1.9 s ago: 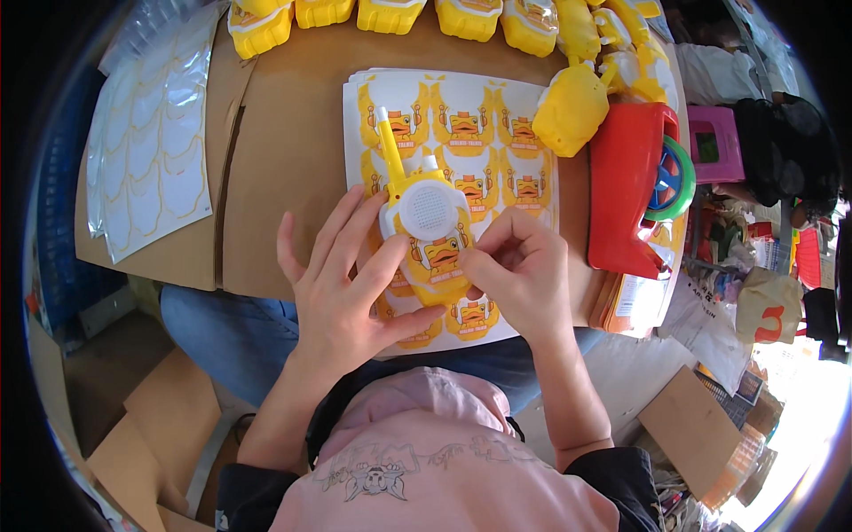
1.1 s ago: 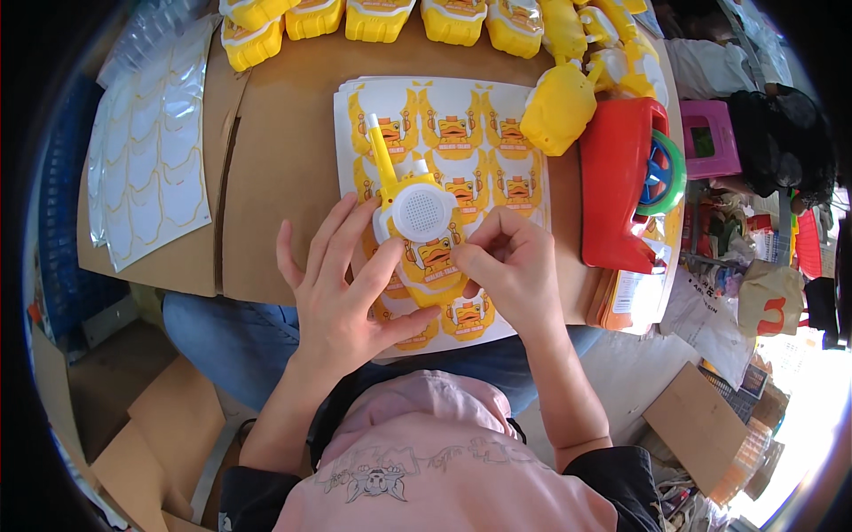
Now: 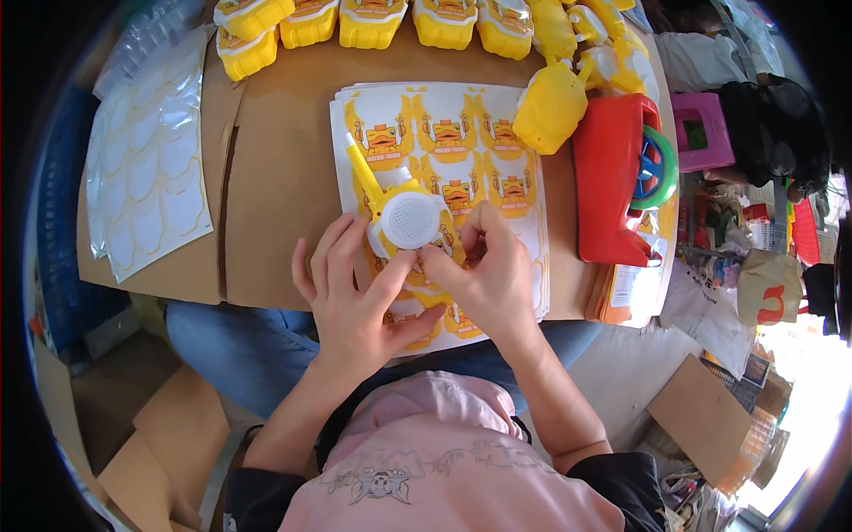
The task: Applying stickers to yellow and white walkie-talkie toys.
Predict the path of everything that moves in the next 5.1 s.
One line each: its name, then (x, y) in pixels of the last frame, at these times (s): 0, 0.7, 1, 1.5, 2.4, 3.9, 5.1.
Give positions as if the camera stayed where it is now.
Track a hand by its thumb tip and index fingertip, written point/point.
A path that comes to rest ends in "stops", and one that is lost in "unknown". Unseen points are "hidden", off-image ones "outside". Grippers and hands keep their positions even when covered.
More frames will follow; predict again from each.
yellow and white walkie-talkie toy: (417, 242) (421, 240) (418, 240) (416, 238) (418, 227) outside outside
sheet of yellow duck stickers: (443, 213) (443, 213) (443, 213) (443, 213) (443, 213) (445, 257) (441, 243)
yellow duck sticker: (425, 269) (433, 262) (428, 261) (425, 260) (430, 247) outside outside
left hand: (435, 303)/(411, 252) (428, 307)/(409, 252) (424, 307)/(405, 254) (419, 304)/(403, 252) (386, 274)/(389, 235) (478, 213)/(485, 154) (467, 259)/(486, 139)
right hand: (425, 255)/(468, 253) (441, 231)/(469, 245) (440, 205)/(460, 214) (441, 233)/(460, 229) (444, 244)/(458, 210) (520, 250)/(525, 221) (512, 239)/(531, 209)

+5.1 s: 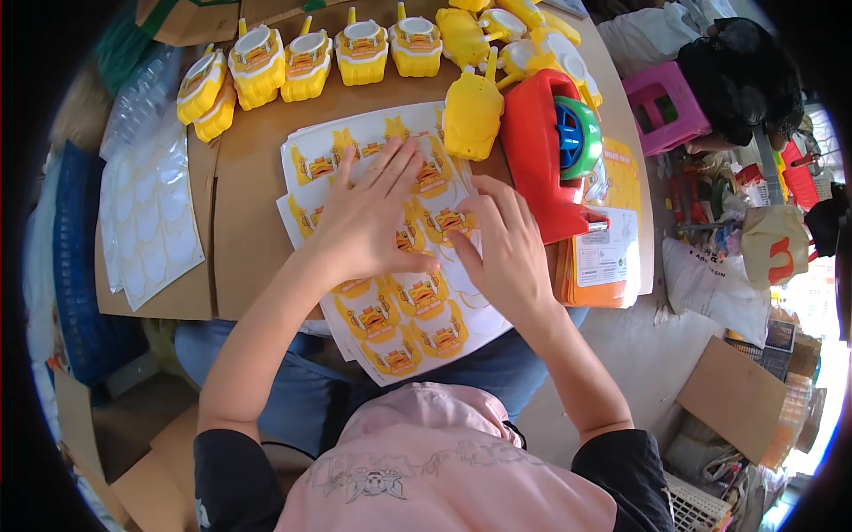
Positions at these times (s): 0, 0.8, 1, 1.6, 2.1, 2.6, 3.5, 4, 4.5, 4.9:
yellow and white walkie-talkie toy: (473, 114) (473, 114) (473, 114) (410, 238) (402, 257) (407, 256) stops
sheet of yellow duck stickers: (397, 253) (398, 255) (398, 253) (375, 246) stops
yellow duck sticker: (451, 221) (457, 209) (503, 34) (550, 151) (466, 251) (420, 281) stops
left hand: (423, 265)/(416, 153) (430, 265)/(415, 153) (431, 264)/(418, 149) (435, 319)/(363, 189) (380, 308)/(340, 244) (422, 334)/(337, 219) (427, 327)/(341, 219) (423, 323)/(368, 268) (423, 324)/(375, 261) unknown
right hand: (457, 237)/(465, 205) (469, 208)/(476, 190) (464, 142)/(503, 55) (457, 244)/(538, 168) (475, 271)/(489, 253) (438, 278)/(444, 272) (434, 274)/(441, 270) stops

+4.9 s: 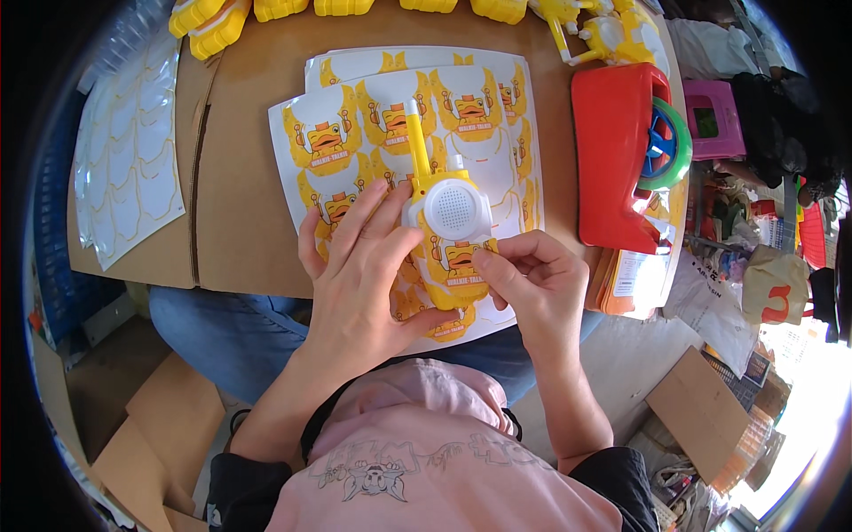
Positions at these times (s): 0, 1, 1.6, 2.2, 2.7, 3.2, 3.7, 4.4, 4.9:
yellow and white walkie-talkie toy: (453, 236) (452, 235) (453, 237) (451, 237) (449, 236) (450, 234) (452, 240) (451, 160) outside
yellow duck sticker: (459, 262) (458, 261) (457, 263) (457, 259) (456, 261) (457, 258) (458, 263) (454, 206) outside
right hand: (477, 258)/(483, 254) (477, 258)/(483, 254) (477, 258)/(485, 253) (480, 251)/(494, 248) (476, 256)/(539, 221) (473, 225)/(486, 214) (477, 237)/(480, 205) (490, 178)/(495, 127) outside

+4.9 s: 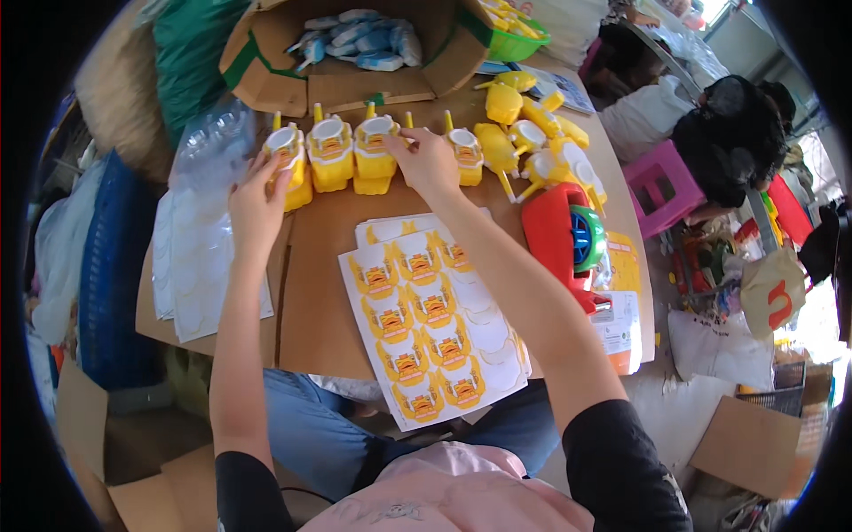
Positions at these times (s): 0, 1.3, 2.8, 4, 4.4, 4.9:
yellow and white walkie-talkie toy: (495, 146) (495, 146) (495, 146) (495, 146) (495, 146) (485, 300)
sheet of yellow duck stickers: (429, 327) (417, 318) (399, 352) (404, 349) (372, 323) (366, 312)
yellow duck sticker: (418, 263) (418, 263) (418, 263) (373, 335) (542, 270) (572, 291)
left hand: (283, 171)/(275, 153) (392, 262)/(382, 233) (386, 276)/(396, 287) (388, 262)/(389, 272) (410, 222)/(400, 192) (484, 349)/(480, 257)
right hand: (387, 142)/(405, 134) (460, 239)/(479, 251) (432, 319)/(412, 293) (393, 354)/(393, 350) (547, 292)/(551, 283) (569, 313)/(578, 302)

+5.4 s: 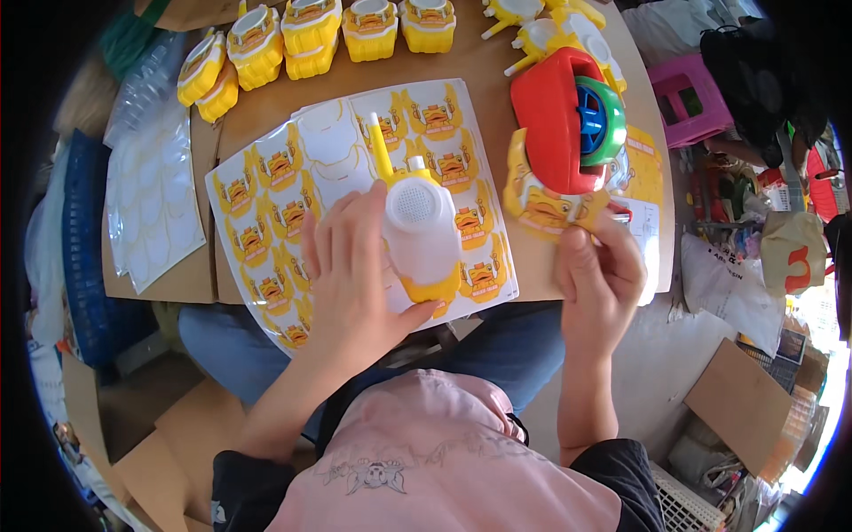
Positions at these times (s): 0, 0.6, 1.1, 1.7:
yellow duck sticker: (547, 205) (438, 308) (501, 228) (436, 260)
left hand: (425, 298)/(382, 189) (415, 334)/(401, 337) (431, 327)/(352, 206) (435, 312)/(349, 203)
right hand: (560, 238)/(566, 225) (457, 309)/(462, 293) (520, 242)/(520, 231) (454, 261)/(460, 253)

